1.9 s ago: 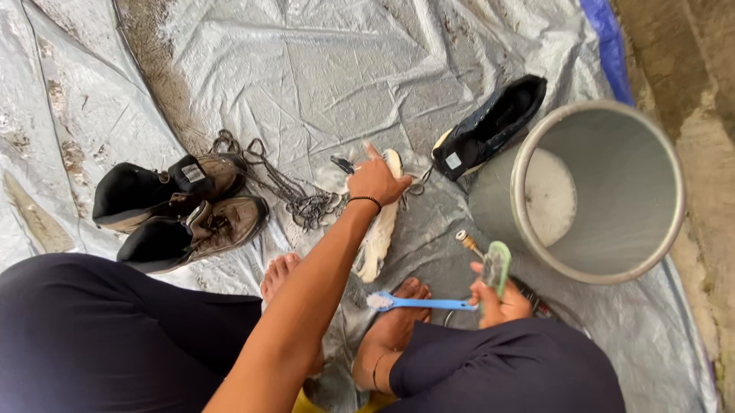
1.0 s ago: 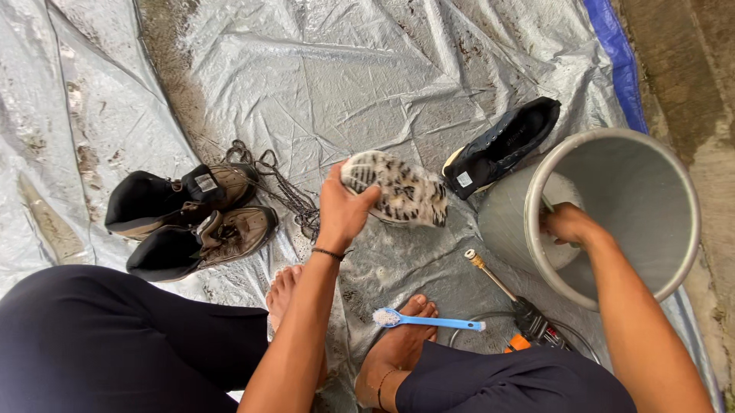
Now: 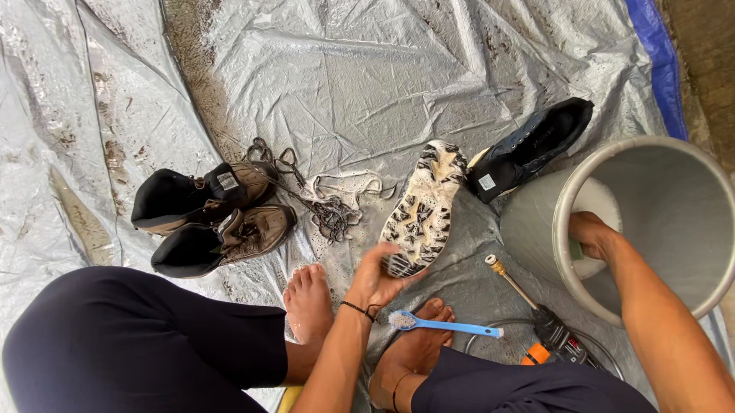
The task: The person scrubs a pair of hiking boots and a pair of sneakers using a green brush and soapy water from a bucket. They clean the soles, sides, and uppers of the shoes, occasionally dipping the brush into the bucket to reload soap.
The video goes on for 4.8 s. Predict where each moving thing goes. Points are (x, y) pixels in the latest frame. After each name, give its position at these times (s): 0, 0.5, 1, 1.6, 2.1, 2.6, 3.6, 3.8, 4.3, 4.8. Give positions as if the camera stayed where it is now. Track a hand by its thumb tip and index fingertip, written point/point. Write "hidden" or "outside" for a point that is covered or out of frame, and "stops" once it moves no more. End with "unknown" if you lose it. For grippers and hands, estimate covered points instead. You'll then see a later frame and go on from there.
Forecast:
soapy sneaker with cream and black treaded sole: (423, 210) (436, 214) (429, 226) (420, 237) (430, 236) (424, 241) (418, 234) (419, 237) (419, 236) (415, 241)
green scrub brush: (575, 247) (595, 235) (469, 221) (446, 238) (405, 300) (417, 256) (419, 256) (441, 228) (421, 294) (455, 262)
left hand: (396, 245)/(396, 249) (405, 224)/(432, 236) (395, 229)/(440, 250) (385, 238)/(422, 256) (400, 240)/(423, 254) (392, 242)/(419, 261) (390, 239)/(418, 259) (392, 232)/(419, 254) (397, 234)/(426, 251) (384, 237)/(406, 246)
right hand: (560, 227)/(554, 229) (591, 225)/(556, 235) (455, 244)/(480, 231) (450, 239)/(468, 252) (426, 270)/(444, 278) (427, 249)/(445, 257) (418, 253)/(440, 244) (433, 233)/(454, 228) (422, 286)/(446, 278) (464, 247)/(476, 261)

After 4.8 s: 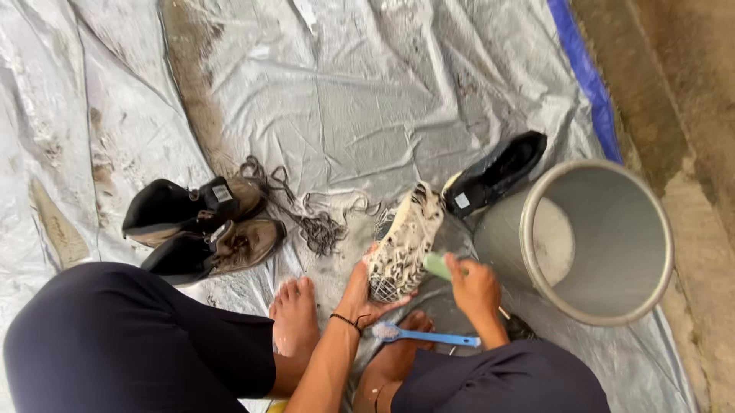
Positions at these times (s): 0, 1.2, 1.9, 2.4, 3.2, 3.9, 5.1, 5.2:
soapy sneaker with cream and black treaded sole: (405, 243) (404, 210) (411, 210) (410, 216) (425, 219) (400, 214) (409, 213) (405, 212)
green scrub brush: (440, 267) (590, 210) (440, 195) (396, 239) (402, 235) (413, 203) (406, 225) (435, 196)
left hand: (378, 238)/(396, 249) (394, 187)/(419, 181) (405, 166)/(441, 183) (407, 183)/(415, 192) (427, 190)/(430, 194) (399, 179)/(395, 186) (412, 182)/(410, 185) (415, 184)/(414, 187)
right hand: (448, 251)/(458, 267) (600, 215)/(575, 243) (440, 212)/(453, 220) (403, 247)/(399, 256) (406, 255)/(389, 265) (406, 222)/(398, 235) (406, 240)/(397, 248) (426, 216)/(414, 226)

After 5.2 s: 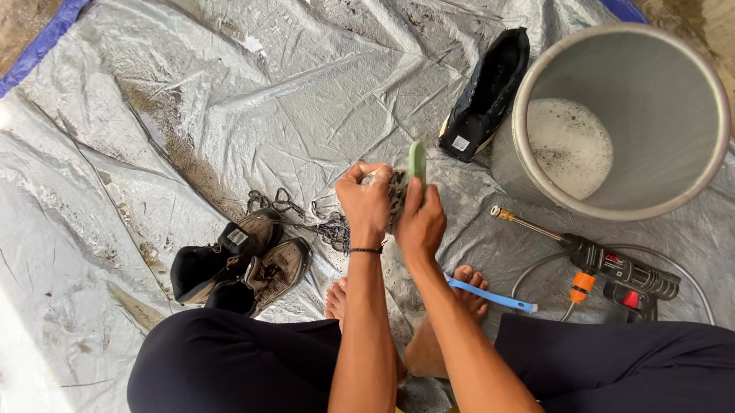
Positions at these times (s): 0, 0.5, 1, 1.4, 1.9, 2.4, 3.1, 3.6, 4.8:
soapy sneaker with cream and black treaded sole: (389, 197) (387, 200) (390, 203) (393, 202) (401, 205) (413, 198) (399, 206) (401, 203) (398, 191)
green scrub brush: (417, 166) (409, 194) (408, 231) (411, 227) (422, 214) (438, 188) (413, 223) (421, 183) (400, 182)
left hand: (386, 168)/(388, 170) (376, 173)/(380, 174) (375, 173)/(378, 172) (381, 172)/(385, 173) (393, 172)/(393, 172) (411, 173)/(410, 176) (385, 176)/(388, 176) (393, 177)/(394, 178) (380, 166)/(386, 166)
right hand: (415, 190)/(411, 203) (409, 212)/(407, 229) (408, 237)/(404, 251) (415, 237)/(403, 252) (423, 222)/(409, 233) (436, 208)/(417, 217) (413, 231)/(401, 250) (417, 203)/(415, 225) (402, 203)/(401, 216)

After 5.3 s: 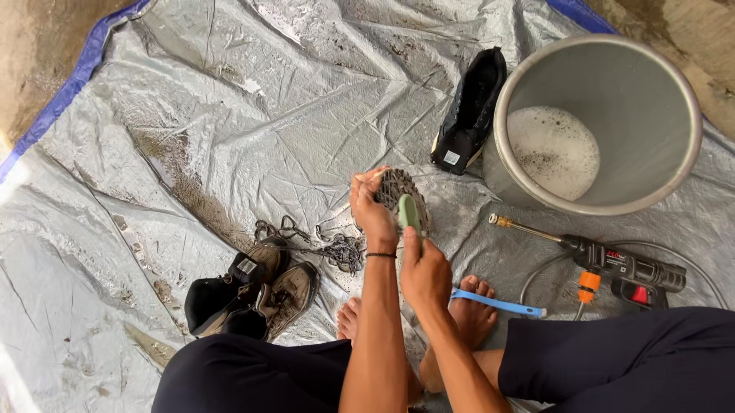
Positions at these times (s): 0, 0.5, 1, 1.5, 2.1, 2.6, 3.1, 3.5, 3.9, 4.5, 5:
soapy sneaker with cream and black treaded sole: (397, 201) (401, 202) (404, 215) (395, 210) (395, 208) (402, 208) (402, 214) (391, 200) stops
green scrub brush: (409, 217) (420, 206) (410, 222) (402, 228) (415, 185) (375, 225) (389, 232) (392, 206) (409, 208) (422, 222) (425, 216)
left hand: (373, 179)/(377, 175) (385, 191)/(389, 183) (376, 199)/(377, 198) (361, 196)/(361, 196) (376, 194)/(390, 187) (342, 192)/(386, 184) (344, 191)/(388, 186) (364, 177)/(373, 181) (372, 179)/(373, 187) (370, 180)/(370, 185) (367, 175)/(364, 182)
right hand: (409, 226)/(407, 251) (422, 218)/(412, 247) (407, 226)/(401, 260) (400, 238)/(394, 262) (400, 201)/(404, 227) (368, 241)/(393, 251) (389, 240)/(416, 246) (389, 220)/(401, 239) (405, 224)/(412, 230) (421, 233)/(413, 248) (421, 226)/(416, 243)

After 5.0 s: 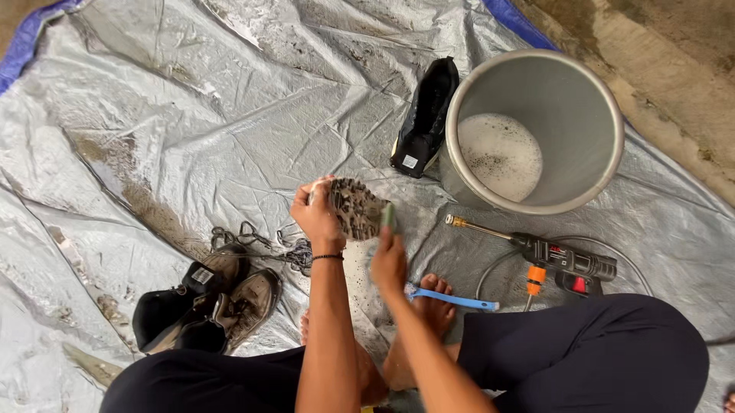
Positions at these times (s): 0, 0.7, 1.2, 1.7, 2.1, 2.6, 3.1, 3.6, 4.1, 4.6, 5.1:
soapy sneaker with cream and black treaded sole: (354, 209) (351, 201) (357, 198) (353, 200) (353, 200) (353, 200) (347, 195) (349, 201) (352, 196) (351, 194) (355, 200)
green scrub brush: (387, 219) (385, 220) (374, 235) (374, 225) (373, 232) (375, 223) (368, 184) (361, 202) (352, 213) (373, 214) (379, 237)
left hand: (328, 180)/(326, 187) (336, 171)/(327, 170) (352, 171)/(330, 166) (338, 172)/(320, 170) (334, 172)/(324, 167) (337, 170)/(325, 165) (341, 170)/(331, 168) (343, 169)/(330, 166) (316, 169)/(328, 167) (316, 171)/(330, 173) (336, 171)/(328, 167)
right hand: (384, 230)/(379, 246) (381, 226)/(377, 243) (376, 238)/(367, 258) (369, 233)/(361, 252) (370, 236)/(367, 257) (370, 232)/(374, 251) (370, 205)/(383, 217) (366, 211)/(372, 216) (372, 213)/(371, 225) (383, 227)/(387, 231) (379, 241)/(382, 251)

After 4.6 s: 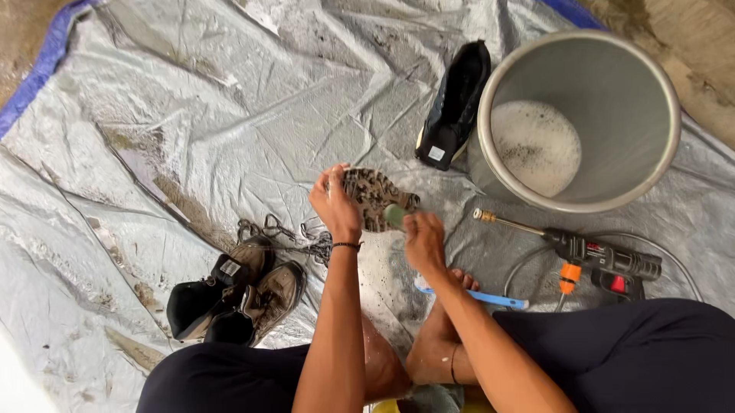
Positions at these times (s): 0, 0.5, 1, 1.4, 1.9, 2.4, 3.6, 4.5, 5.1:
green scrub brush: (396, 217) (402, 241) (396, 241) (399, 230) (398, 224) (406, 224) (409, 225) (411, 222) (399, 196)
left hand: (340, 177)/(354, 178) (360, 176)/(352, 172) (359, 170)/(350, 166) (361, 175)/(353, 171) (361, 177)/(352, 173) (361, 175)/(353, 172) (363, 179)/(356, 176) (362, 179)/(354, 177) (359, 183)/(353, 182)
right hand: (407, 231)/(410, 234) (402, 246)/(406, 255) (396, 251)/(405, 230) (402, 242)/(414, 224) (398, 235)/(409, 218) (404, 237)/(414, 220) (406, 233)/(417, 218) (409, 234)/(420, 221) (397, 214)/(402, 204)

